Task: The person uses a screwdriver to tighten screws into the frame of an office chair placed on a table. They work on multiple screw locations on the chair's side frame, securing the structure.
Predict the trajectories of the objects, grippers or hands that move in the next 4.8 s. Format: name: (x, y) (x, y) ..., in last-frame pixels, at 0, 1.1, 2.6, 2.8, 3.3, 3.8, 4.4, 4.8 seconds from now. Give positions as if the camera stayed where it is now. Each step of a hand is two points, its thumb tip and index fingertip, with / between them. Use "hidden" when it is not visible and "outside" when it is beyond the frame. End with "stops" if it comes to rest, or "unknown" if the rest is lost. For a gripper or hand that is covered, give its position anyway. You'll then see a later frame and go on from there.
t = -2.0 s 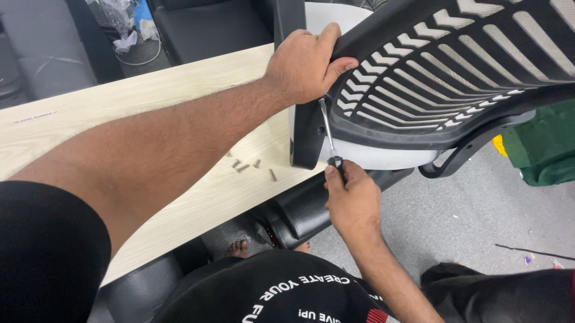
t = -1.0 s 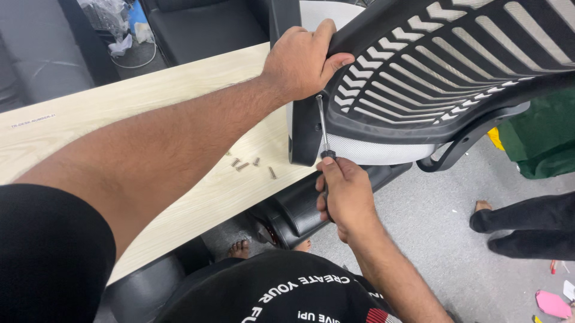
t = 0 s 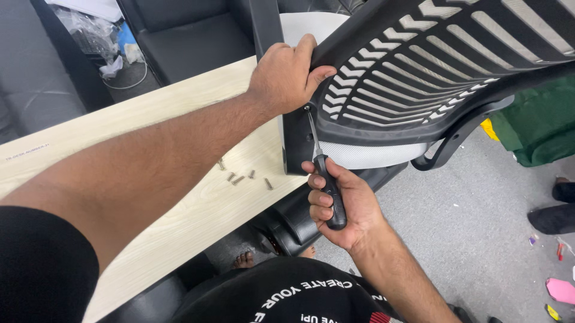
black-handled screwdriver: (322, 167) (321, 166) (346, 199) (341, 198) (337, 195) (331, 168) (327, 159) (328, 160)
black and white mesh office chair: (411, 87) (411, 88) (383, 95) (381, 93) (377, 92) (394, 94) (383, 93) (364, 97)
left hand: (333, 73)/(308, 58) (331, 70)/(305, 55) (291, 57)/(265, 58) (291, 55)/(270, 60) (289, 51)/(268, 56) (315, 64)/(287, 59) (309, 66)/(294, 73) (305, 90)/(291, 97)
right hand: (330, 160)/(308, 167) (326, 169)/(310, 175) (344, 206)/(336, 204) (339, 206)/(333, 204) (333, 203)/(327, 200) (325, 179)/(321, 173) (321, 175)/(321, 168) (322, 178)/(321, 166)

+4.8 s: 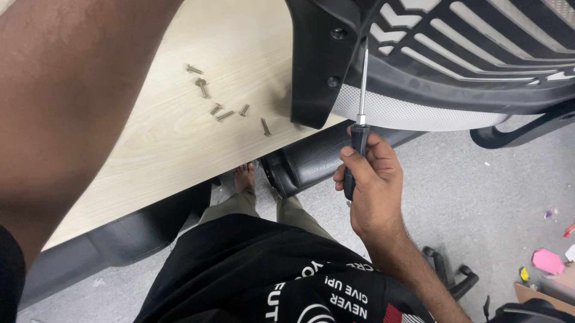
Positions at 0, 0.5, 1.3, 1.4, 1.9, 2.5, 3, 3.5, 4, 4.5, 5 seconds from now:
black-handled screwdriver: (360, 128) (364, 139) (371, 135) (367, 140) (356, 134) (353, 132) (356, 134) (345, 126) (349, 136) (373, 140) (365, 134)
black and white mesh office chair: (454, 47) (455, 40) (503, 41) (499, 39) (490, 40) (503, 43) (505, 48) (503, 43) (508, 37) (512, 43) (519, 45)
left hand: (361, 15)/(333, 22) outside/(333, 5) (324, 34)/outside (327, 32)/outside (318, 28)/outside (318, 37)/outside (317, 39)/outside (316, 42)/outside (314, 38)/outside (327, 42)/outside (331, 43)/outside
right hand: (346, 151)/(348, 134) (350, 161)/(351, 146) (357, 153)/(357, 140) (354, 156)/(354, 143) (351, 149)/(340, 142) (348, 149)/(353, 133) (349, 149)/(356, 140) (347, 133)/(333, 147) (338, 162)/(336, 144) (365, 170)/(393, 137) (356, 159)/(377, 134)

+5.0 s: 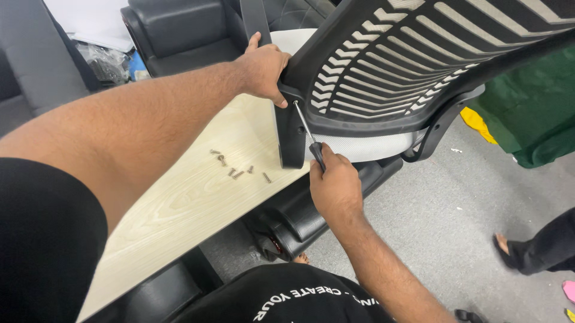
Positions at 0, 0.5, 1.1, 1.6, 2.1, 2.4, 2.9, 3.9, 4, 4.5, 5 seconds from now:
left hand: (281, 108)/(281, 71) (282, 110)/(282, 71) (281, 111)/(286, 67) (277, 107)/(272, 82) (278, 109)/(275, 86) (278, 109)/(278, 85) (279, 108)/(282, 80) (281, 111)/(278, 86) (280, 110)/(278, 86) (280, 107)/(285, 82) (281, 108)/(284, 84)
right hand: (315, 164)/(324, 147) (315, 162)/(316, 157) (326, 153)/(314, 155) (322, 158)/(332, 148) (317, 156)/(319, 155) (313, 158)/(304, 161) (310, 170)/(320, 151) (316, 159)/(307, 159) (317, 156)/(303, 156) (310, 164)/(310, 154) (315, 157)/(315, 153)

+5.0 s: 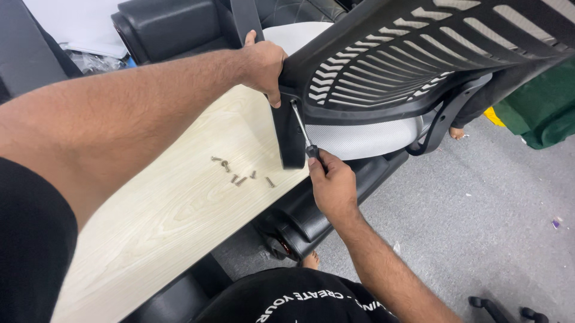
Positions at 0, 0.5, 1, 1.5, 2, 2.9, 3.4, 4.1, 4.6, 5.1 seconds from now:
black-handled screwdriver: (312, 151) (303, 154) (311, 149) (306, 156) (311, 161) (543, 83) (538, 45) (533, 61) (353, 157) (304, 152)
black and white mesh office chair: (386, 75) (385, 77) (387, 74) (385, 79) (384, 75) (386, 70) (389, 69) (380, 65) (367, 71) (372, 78)
left hand: (273, 108)/(275, 83) (273, 106)/(277, 81) (272, 106)/(275, 80) (270, 107)/(275, 82) (271, 106)/(278, 84) (286, 58)/(278, 70) (264, 57)/(254, 53) (251, 44)/(239, 45) (269, 52)/(259, 52) (288, 68)/(270, 59)
right hand: (310, 159)/(311, 154) (308, 160)/(297, 158) (308, 160)/(315, 160) (311, 154)/(297, 159) (311, 168)/(307, 173) outside/(551, 65) outside/(518, 12) (522, 44)/(521, 54) (359, 163)/(348, 165) (304, 163)/(300, 166)

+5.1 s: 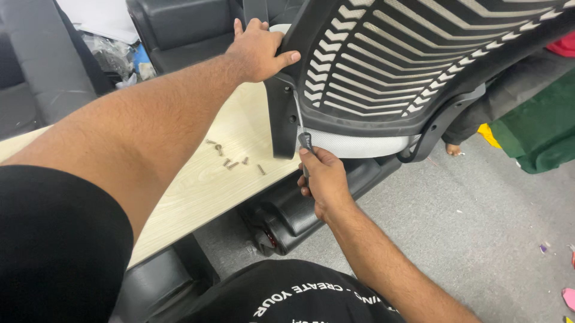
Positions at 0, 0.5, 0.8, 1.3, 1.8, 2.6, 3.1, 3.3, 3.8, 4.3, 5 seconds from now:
black-handled screwdriver: (305, 140) (303, 139) (303, 139) (301, 135) (300, 136) (300, 136) (297, 135) (301, 134) (313, 164) (333, 191) (347, 237)
black and white mesh office chair: (379, 74) (379, 70) (380, 68) (378, 68) (375, 64) (375, 64) (375, 64) (374, 65) (368, 64) (370, 67) (373, 70)
left hand: (297, 55)/(279, 45) (302, 59)/(282, 51) (302, 59)/(282, 49) (304, 59)/(281, 50) (302, 58)/(279, 49) (303, 60)/(279, 50) (301, 58)/(278, 48) (301, 59)/(278, 48) (310, 22)/(303, 29) unknown
right hand: (304, 151)/(300, 154) (298, 152)/(298, 152) (298, 152)/(300, 152) (298, 149)/(307, 152) (301, 143)/(294, 150) (296, 154)/(309, 154) (295, 142)/(289, 147) (300, 143)/(295, 147) (312, 171)/(308, 178) (334, 198)/(327, 199) (348, 245)/(347, 252)

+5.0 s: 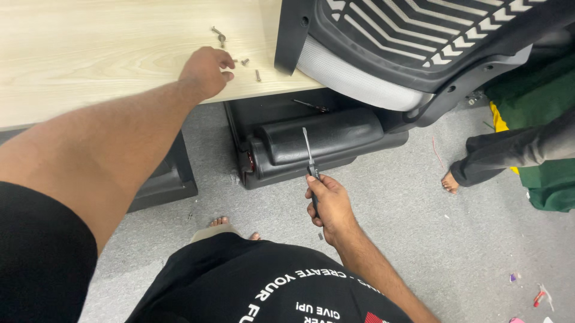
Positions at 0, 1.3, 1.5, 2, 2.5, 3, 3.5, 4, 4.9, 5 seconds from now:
black-handled screwdriver: (313, 170) (316, 134) (318, 134) (317, 125) (316, 126) (341, 135) (349, 134) (357, 126) (363, 104) (364, 69)
long metal screw: (258, 75) (214, 85) (238, 86) (261, 69) (275, 41) (254, 34) (280, 44) (293, 39) (302, 33) (302, 31)
left hand: (231, 77)/(233, 69) (225, 81)/(224, 82) (234, 89)/(242, 86) (263, 73)/(266, 67) (280, 46)/(277, 40) (269, 32)/(259, 32) (285, 44)/(276, 45) (301, 41)/(296, 45) (311, 32)/(306, 38) (312, 29)/(307, 36)
right hand: (310, 178)/(307, 185) (294, 132)/(296, 138) (296, 131)/(297, 137) (297, 123)/(297, 127) (295, 123)/(295, 126) (322, 140)/(321, 140) (329, 145)/(329, 142) (337, 140)/(336, 137) (345, 117)/(346, 114) (349, 83)/(349, 75)

